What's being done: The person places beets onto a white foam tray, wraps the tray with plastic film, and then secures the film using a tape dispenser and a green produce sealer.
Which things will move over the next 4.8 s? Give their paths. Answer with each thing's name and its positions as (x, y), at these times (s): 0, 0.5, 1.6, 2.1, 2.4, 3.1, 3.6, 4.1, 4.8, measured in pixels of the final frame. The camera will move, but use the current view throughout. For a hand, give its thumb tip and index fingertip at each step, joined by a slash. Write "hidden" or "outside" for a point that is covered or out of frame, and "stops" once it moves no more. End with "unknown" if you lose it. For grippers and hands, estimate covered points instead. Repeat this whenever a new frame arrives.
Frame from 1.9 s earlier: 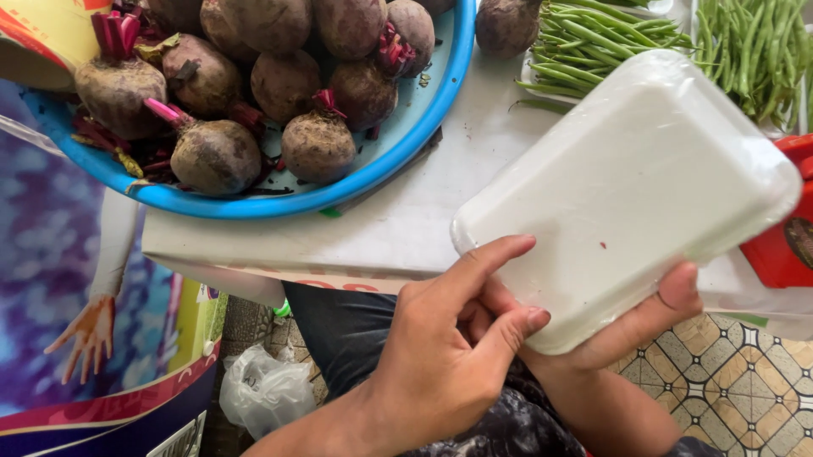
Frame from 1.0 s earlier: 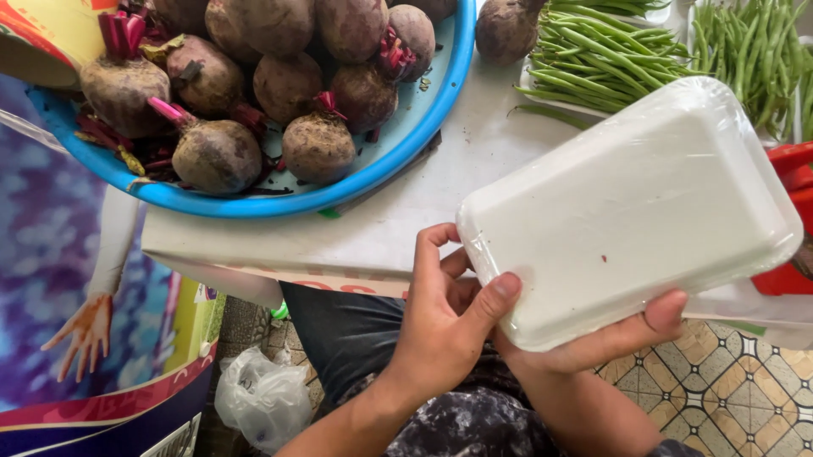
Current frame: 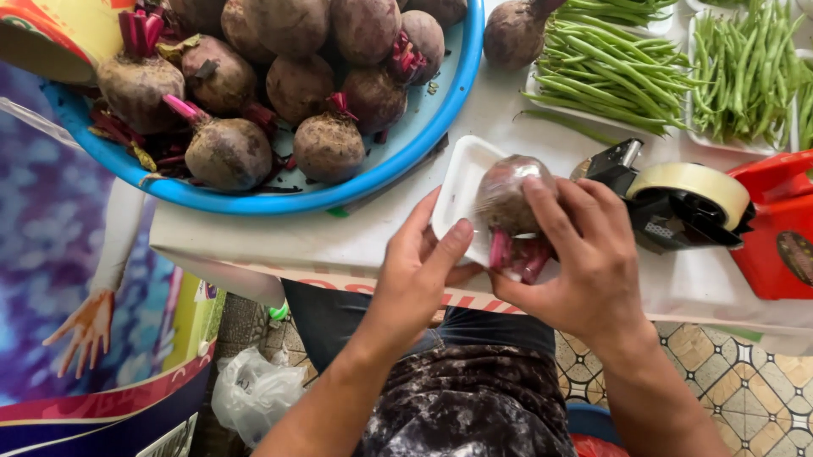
white foam tray of plastic-wrapped beets: (514, 213) (518, 218) (518, 218) (521, 222) (538, 208) (561, 186) (554, 178) (551, 176) (547, 183)
left hand: (464, 223)/(463, 183) (480, 281)/(461, 249) (488, 232)/(495, 232) (509, 208)/(506, 207) (537, 252)/(527, 214) (555, 189)/(556, 172) (523, 158)/(539, 124) (520, 164)/(511, 119) (509, 168)/(492, 108)
right hand: (502, 260)/(531, 184) (515, 307)/(553, 242) (613, 286)/(650, 236) (522, 282)/(554, 238) (540, 253)/(560, 223) (579, 218)/(589, 185) (597, 212)/(600, 179) (598, 211)/(601, 179) (609, 216)/(607, 187)

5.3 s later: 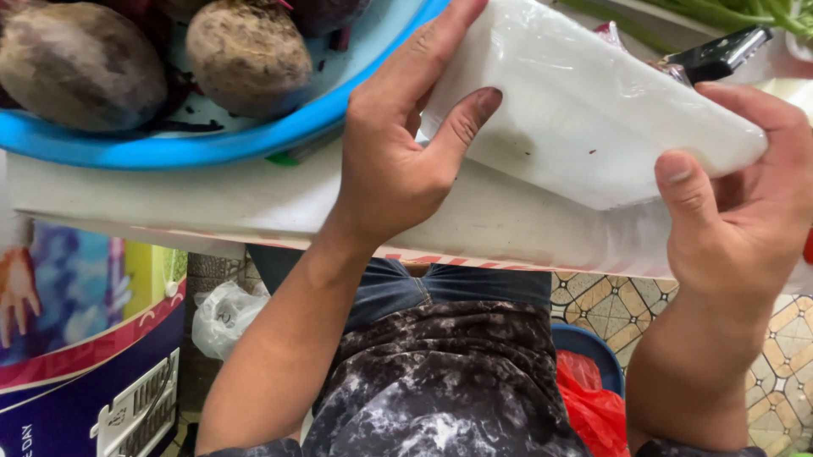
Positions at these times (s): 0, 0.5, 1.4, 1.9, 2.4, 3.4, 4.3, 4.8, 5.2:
white foam tray of plastic-wrapped beets: (587, 108) (586, 110) (561, 146) (530, 179) (500, 191) stops
left hand: (493, 94)/outside (492, 90)/(454, 2) (580, 166)/(572, 153) (510, 167)/(517, 53) (476, 232)/(462, 214) outside (774, 33)/(724, 47) (730, 34)/(705, 60) (645, 4)/(619, 23)
right hand: (670, 157)/(716, 97) (687, 153)/(735, 97) (692, 161)/(733, 116) (665, 221)/(712, 180) (575, 273)/(586, 274) (726, 182)/outside (731, 183)/outside (728, 179)/outside (729, 213)/outside

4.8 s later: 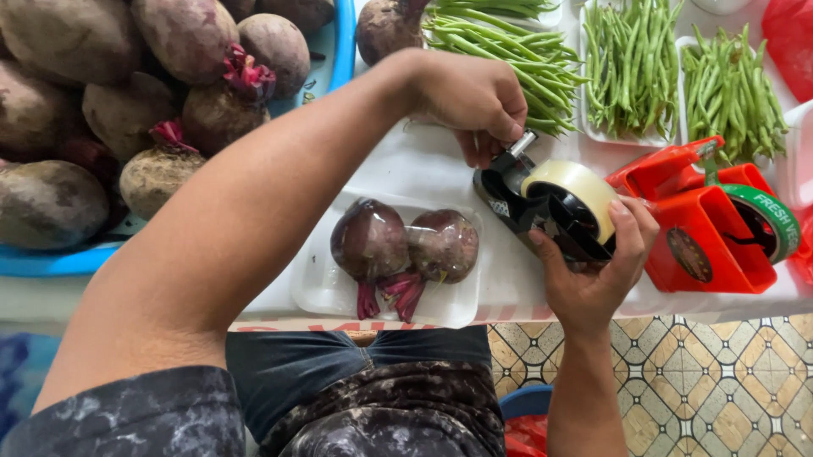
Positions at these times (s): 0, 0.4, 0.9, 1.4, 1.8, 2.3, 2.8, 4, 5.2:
white foam tray of plastic-wrapped beets: (390, 258) (390, 258) (407, 234) (404, 221) (404, 219) (398, 221) (399, 216) (394, 245) (374, 263)
red produce sealer tape dispenser: (701, 222) (701, 222) (701, 222) (701, 222) (701, 222) (701, 222) (701, 222) (701, 222) (653, 325)
green FRESH VEGETABLES tape: (762, 213) (762, 213) (762, 213) (762, 213) (762, 213) (762, 213) (762, 213) (762, 213) (719, 336)
left hand: (508, 134)/(496, 151) (437, 124)/(422, 136) (332, 328)/(313, 298) (397, 284)/(307, 231) (395, 268)/(298, 220) (401, 260)/(333, 210) (387, 255)/(349, 223) (399, 314)/(399, 253) (335, 436)/(353, 407)
right hand: (537, 230)/(616, 208) (527, 255)/(625, 244) (425, 287)/(432, 247) (433, 268)/(437, 220) (434, 265)/(438, 219) (410, 262)/(428, 217) (403, 243)/(431, 219) (428, 336)/(459, 264) (709, 361)/outside

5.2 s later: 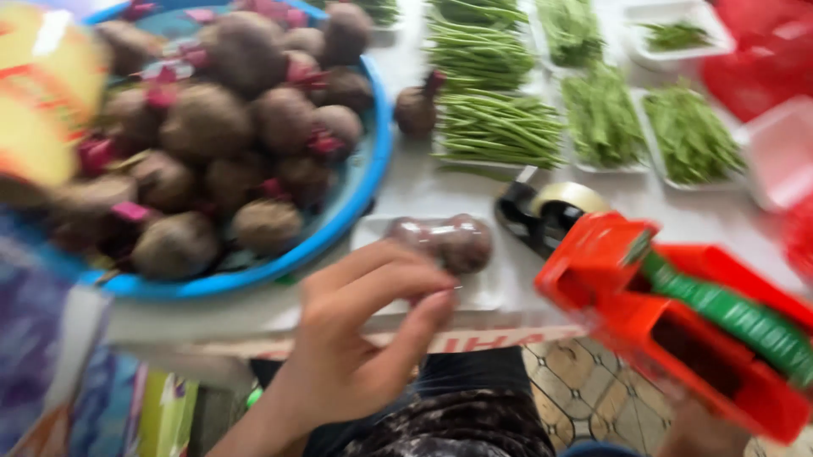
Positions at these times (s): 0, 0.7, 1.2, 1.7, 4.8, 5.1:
red produce sealer tape dispenser: (680, 324) (483, 340) (470, 327) (479, 335) (480, 341) (484, 331)
green FRESH VEGETABLES tape: (737, 317) (430, 396) (380, 380) (365, 387) (321, 376) (313, 375)
left hand: (447, 293)/(452, 287) (346, 366)/(307, 401) (249, 363)/(169, 425) (214, 372)/(142, 449) (163, 361)/(104, 416) (141, 339)/(9, 421)
right hand: (731, 337)/outside (534, 362)/(526, 343) (531, 358)/(521, 329) (516, 353)/(454, 330) (514, 349)/(478, 302) (520, 339)/(451, 320)

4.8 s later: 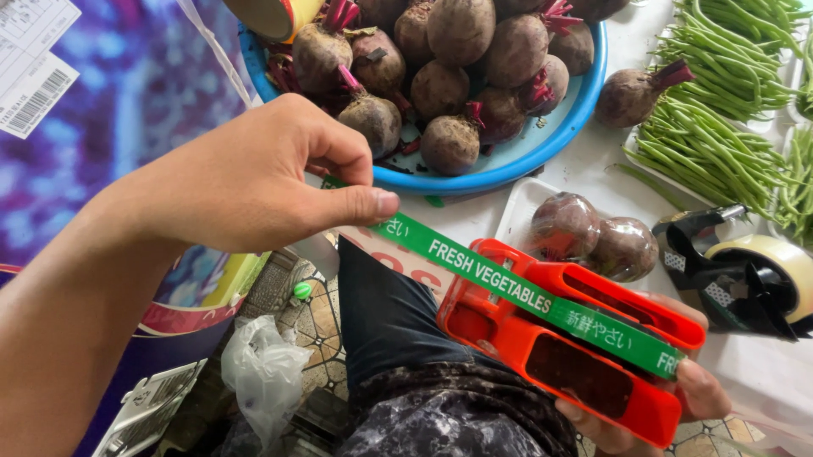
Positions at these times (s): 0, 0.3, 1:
left hand: (392, 210)/(336, 232) (403, 181)/(296, 196) (410, 214)/(315, 214)
right hand: (685, 357)/(640, 300) (692, 352)/(600, 304) (672, 361)/(623, 300)

